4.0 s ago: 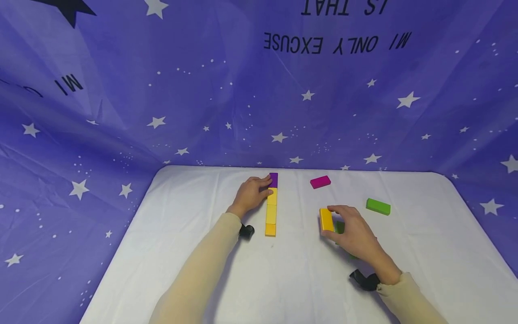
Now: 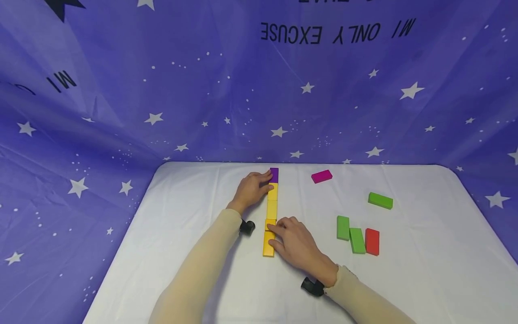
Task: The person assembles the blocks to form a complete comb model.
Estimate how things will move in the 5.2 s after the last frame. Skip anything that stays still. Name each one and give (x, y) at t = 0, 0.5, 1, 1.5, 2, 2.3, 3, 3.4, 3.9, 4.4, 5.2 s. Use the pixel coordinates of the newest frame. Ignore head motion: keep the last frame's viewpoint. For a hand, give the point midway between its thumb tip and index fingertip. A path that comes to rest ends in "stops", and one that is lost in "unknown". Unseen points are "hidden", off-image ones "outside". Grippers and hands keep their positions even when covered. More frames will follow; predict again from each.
green block: (343, 228) (343, 228) (343, 228) (343, 228) (343, 228) (343, 228) (343, 228) (343, 228) (343, 226) (336, 224) (304, 240)
right hand: (268, 236) (266, 244) (267, 250) (267, 248) (291, 233) (322, 220) (347, 220) (343, 228) (342, 228) (335, 226) (301, 242)

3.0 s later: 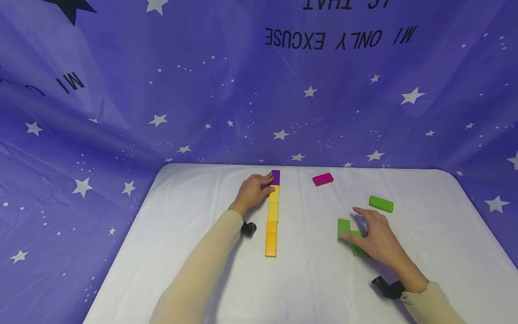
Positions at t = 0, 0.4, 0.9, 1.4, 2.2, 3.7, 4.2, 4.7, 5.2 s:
green block: (344, 229) (344, 230) (344, 229) (337, 226) (305, 242) (272, 269) stops
right hand: (348, 223) (344, 231) (343, 230) (336, 229) (302, 244) (269, 273) stops

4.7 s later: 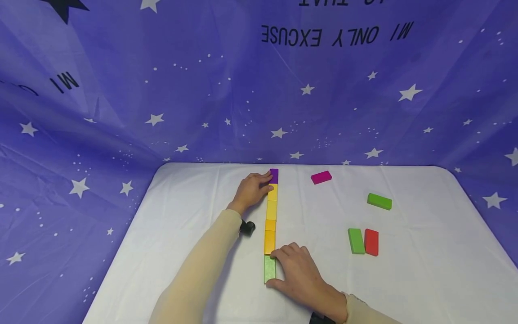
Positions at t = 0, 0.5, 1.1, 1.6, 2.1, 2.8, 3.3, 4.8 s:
magenta block: (321, 177) (321, 177) (321, 177) (321, 177) (322, 177) (321, 177) (318, 175) (287, 173)
right hand: (267, 272) (267, 272) (296, 224) (321, 184) (323, 174) (319, 177) (317, 174) (287, 173)

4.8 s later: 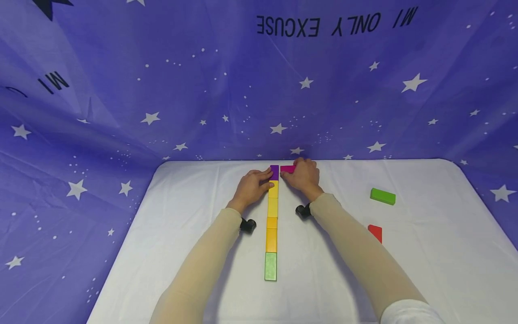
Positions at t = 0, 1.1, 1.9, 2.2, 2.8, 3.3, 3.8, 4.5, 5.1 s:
green block: (383, 196) (383, 196) (383, 196) (383, 196) (383, 196) (383, 194) (381, 194) (379, 192) (362, 186)
right hand: (288, 169) (290, 167) (325, 161) (347, 165) (378, 178) (384, 187) (383, 193) (381, 194) (362, 185)

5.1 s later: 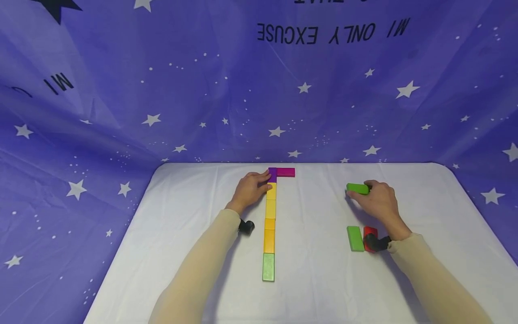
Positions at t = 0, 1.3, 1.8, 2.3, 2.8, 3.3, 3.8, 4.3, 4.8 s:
green block: (358, 189) (308, 184) (295, 185) (289, 184) stops
right hand: (358, 188) (307, 184) (294, 185) (288, 185) (290, 184) (289, 184) (288, 183) (302, 177) (327, 187)

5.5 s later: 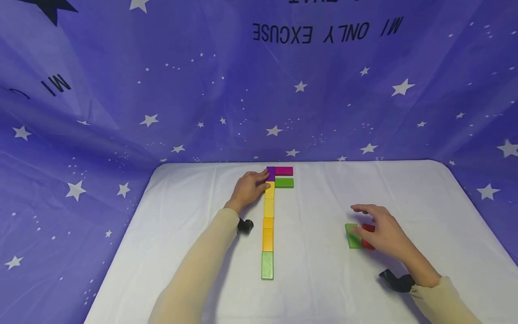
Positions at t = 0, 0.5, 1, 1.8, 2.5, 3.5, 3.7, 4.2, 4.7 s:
green block: (353, 236) (352, 234) (342, 226) (340, 226) (338, 226) (326, 212) (321, 209) (306, 202) (294, 199)
right hand: (350, 220) (349, 235) (341, 227) (339, 228) (339, 230) (330, 215) (325, 212) (309, 204) (296, 201)

